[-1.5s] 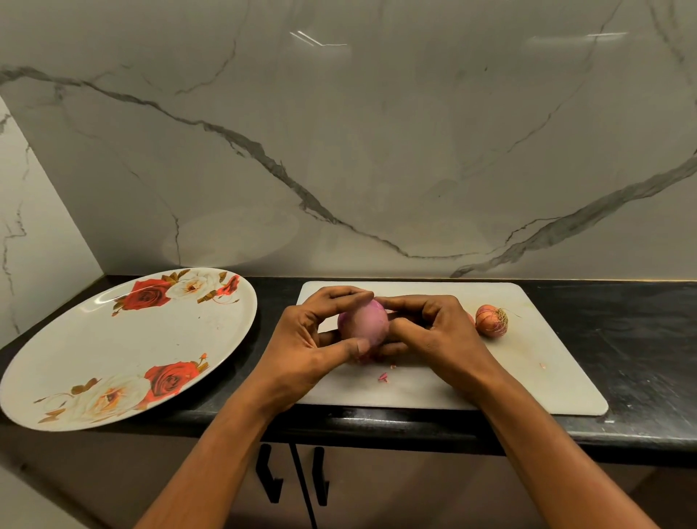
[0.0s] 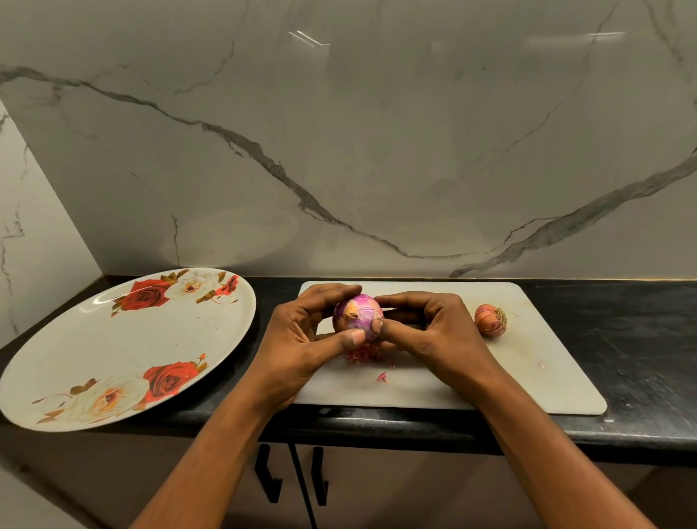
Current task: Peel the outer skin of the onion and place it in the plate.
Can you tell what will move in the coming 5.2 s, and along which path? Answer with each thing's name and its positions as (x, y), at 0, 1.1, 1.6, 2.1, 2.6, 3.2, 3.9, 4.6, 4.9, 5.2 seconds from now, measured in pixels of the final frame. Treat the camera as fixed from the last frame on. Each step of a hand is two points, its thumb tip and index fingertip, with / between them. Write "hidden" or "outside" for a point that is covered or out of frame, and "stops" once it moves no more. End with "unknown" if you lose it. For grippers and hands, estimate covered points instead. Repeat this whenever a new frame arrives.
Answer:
purple-red onion: (358, 319) (352, 313) (355, 314) (348, 305) (322, 289) (347, 305) (337, 300) (353, 311) (359, 312) (360, 310)
left hand: (362, 336)/(359, 289) (362, 334)/(351, 288) (362, 332)/(351, 289) (343, 316)/(339, 274) (305, 287)/(322, 276) (331, 296)/(345, 279) (341, 313)/(334, 272) (369, 337)/(351, 287) (354, 331)/(350, 286) (354, 329)/(349, 285)
right hand: (376, 324)/(373, 299) (378, 321)/(376, 302) (387, 311)/(384, 309) (394, 307)/(392, 309) (395, 311)/(394, 313) (375, 317)/(375, 299) (385, 320)/(378, 298) (369, 315)/(370, 289) (371, 322)/(374, 283) (385, 322)/(378, 285)

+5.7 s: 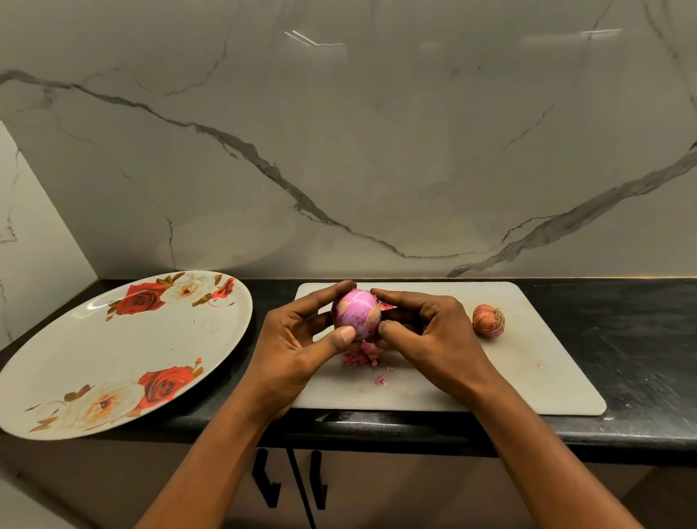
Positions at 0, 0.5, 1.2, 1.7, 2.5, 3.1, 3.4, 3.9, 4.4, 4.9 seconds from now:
purple-red onion: (356, 313) (357, 315) (347, 311) (347, 313) (344, 314) (344, 312) (352, 321) (340, 304) (352, 315) (355, 320)
left hand: (350, 334)/(345, 287) (351, 335)/(346, 288) (357, 333)/(342, 284) (357, 334)/(343, 290) (354, 335)/(339, 287) (352, 333)/(333, 276) (363, 345)/(350, 280) (334, 309)/(337, 277) (351, 321)/(350, 286) (353, 327)/(354, 288)
right hand: (383, 325)/(373, 288) (379, 328)/(374, 289) (377, 320)/(376, 315) (379, 316)/(374, 308) (378, 318)/(374, 309) (388, 312)/(384, 292) (383, 312)/(376, 306) (397, 313)/(383, 300) (371, 316)/(368, 289) (372, 323)/(370, 297)

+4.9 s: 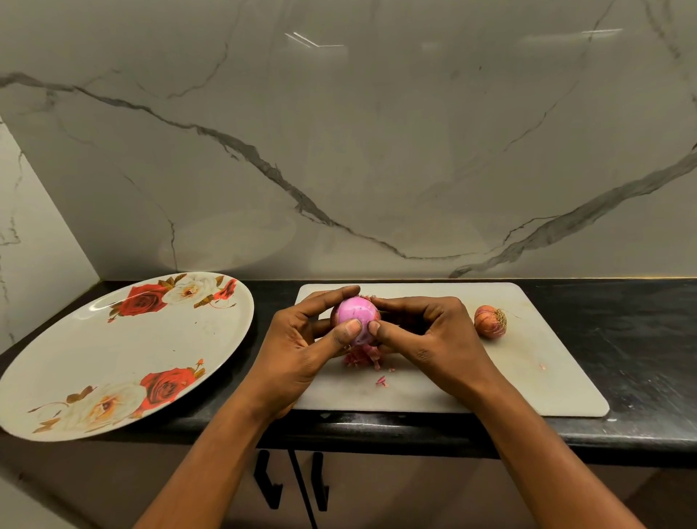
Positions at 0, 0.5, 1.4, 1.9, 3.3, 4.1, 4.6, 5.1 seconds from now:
left hand: (354, 328)/(355, 289) (352, 329)/(353, 291) (356, 336)/(357, 295) (354, 333)/(355, 291) (363, 342)/(347, 297) (352, 330)/(348, 293) stops
right hand: (373, 324)/(371, 298) (377, 323)/(372, 297) (372, 339)/(379, 313) (382, 327)/(374, 308) (382, 326)/(377, 328) (385, 310)/(379, 318) (371, 327)/(370, 299) (392, 324)/(370, 304)

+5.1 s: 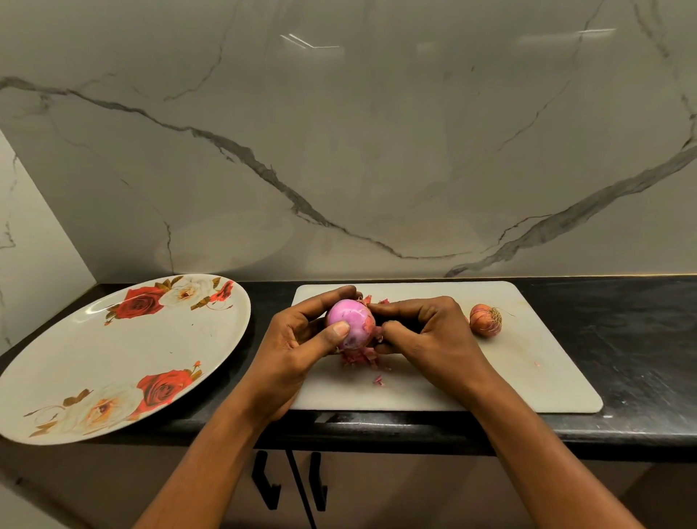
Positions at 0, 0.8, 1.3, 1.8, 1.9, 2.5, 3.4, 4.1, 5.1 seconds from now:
left hand: (345, 329)/(350, 293) (348, 333)/(350, 294) (345, 331)/(349, 294) (350, 331)/(346, 289) (351, 332)/(347, 290) (346, 334)/(348, 294) (352, 344)/(358, 301) (350, 342)/(356, 298) (356, 327)/(347, 291)
right hand: (388, 324)/(366, 304) (369, 323)/(367, 307) (383, 320)/(367, 307) (376, 322)/(369, 308) (377, 321)/(370, 313) (385, 319)/(383, 311) (387, 317)/(369, 316) (389, 317)/(374, 312) (359, 349)/(353, 285)

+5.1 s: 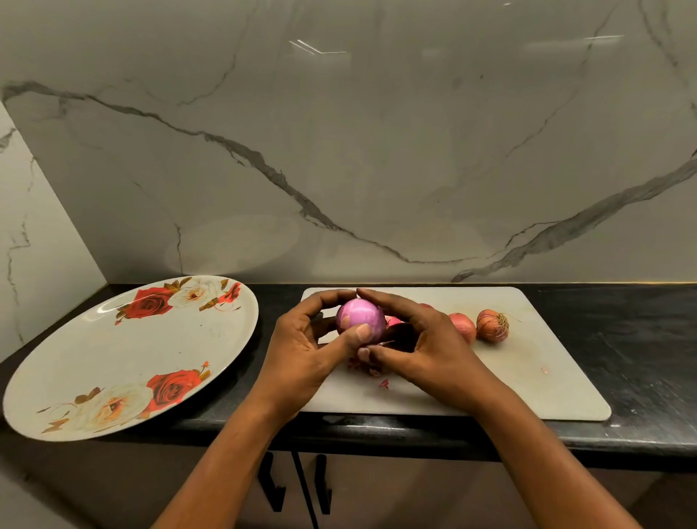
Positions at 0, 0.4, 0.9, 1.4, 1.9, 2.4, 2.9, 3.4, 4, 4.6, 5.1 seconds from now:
purple-red onion: (360, 322) (374, 306) (361, 313) (363, 329) (366, 334) (357, 322) (361, 326) (359, 325) (356, 321) (362, 322) (353, 309)
left hand: (363, 330)/(354, 294) (364, 343)/(356, 285) (364, 346)/(349, 282) (365, 347)/(364, 297) (369, 354)/(371, 301) (366, 342)/(358, 291) (372, 348)/(363, 298) (371, 343)/(361, 295) (371, 342)/(356, 289) (366, 338)/(360, 293) (339, 315)/(347, 286)
right hand: (366, 352)/(361, 288) (367, 332)/(383, 290) (373, 322)/(379, 278) (375, 326)/(378, 294) (383, 332)/(369, 308) (389, 315)/(380, 291) (386, 321)/(379, 304) (398, 307)/(391, 301) (389, 312)/(384, 298) (411, 297)/(408, 298) (440, 283)/(437, 281)

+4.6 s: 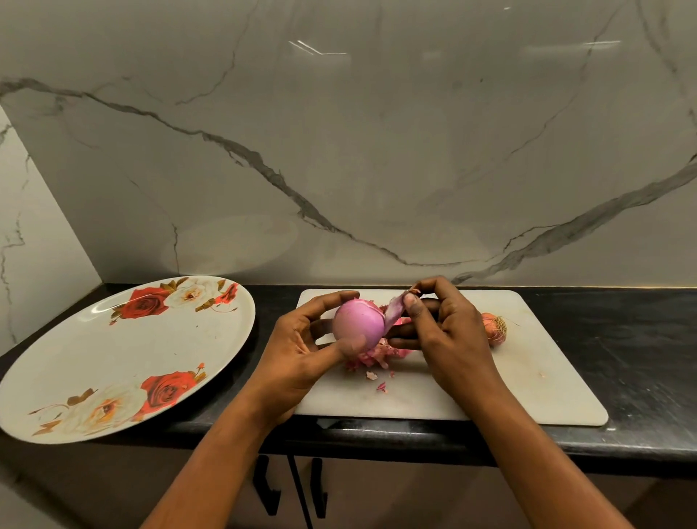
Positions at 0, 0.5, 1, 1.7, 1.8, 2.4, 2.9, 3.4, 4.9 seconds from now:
purple-red onion: (359, 325) (350, 312) (346, 310) (351, 319) (351, 317) (360, 328) (353, 318) (359, 325) (344, 322)
left hand: (363, 341)/(358, 295) (336, 317)/(345, 288) (331, 306)/(342, 289) (345, 315)/(354, 299) (342, 312)/(354, 299) (353, 325)/(362, 305) (341, 311)/(355, 300) (353, 324)/(359, 302) (355, 330)/(345, 298)
right hand: (409, 300)/(406, 301) (438, 286)/(435, 284) (392, 309)/(390, 289) (387, 323)/(379, 309) (381, 328)/(377, 296) (397, 323)/(381, 309) (376, 328)/(377, 302) (401, 305)/(396, 305) (389, 315)/(386, 314)

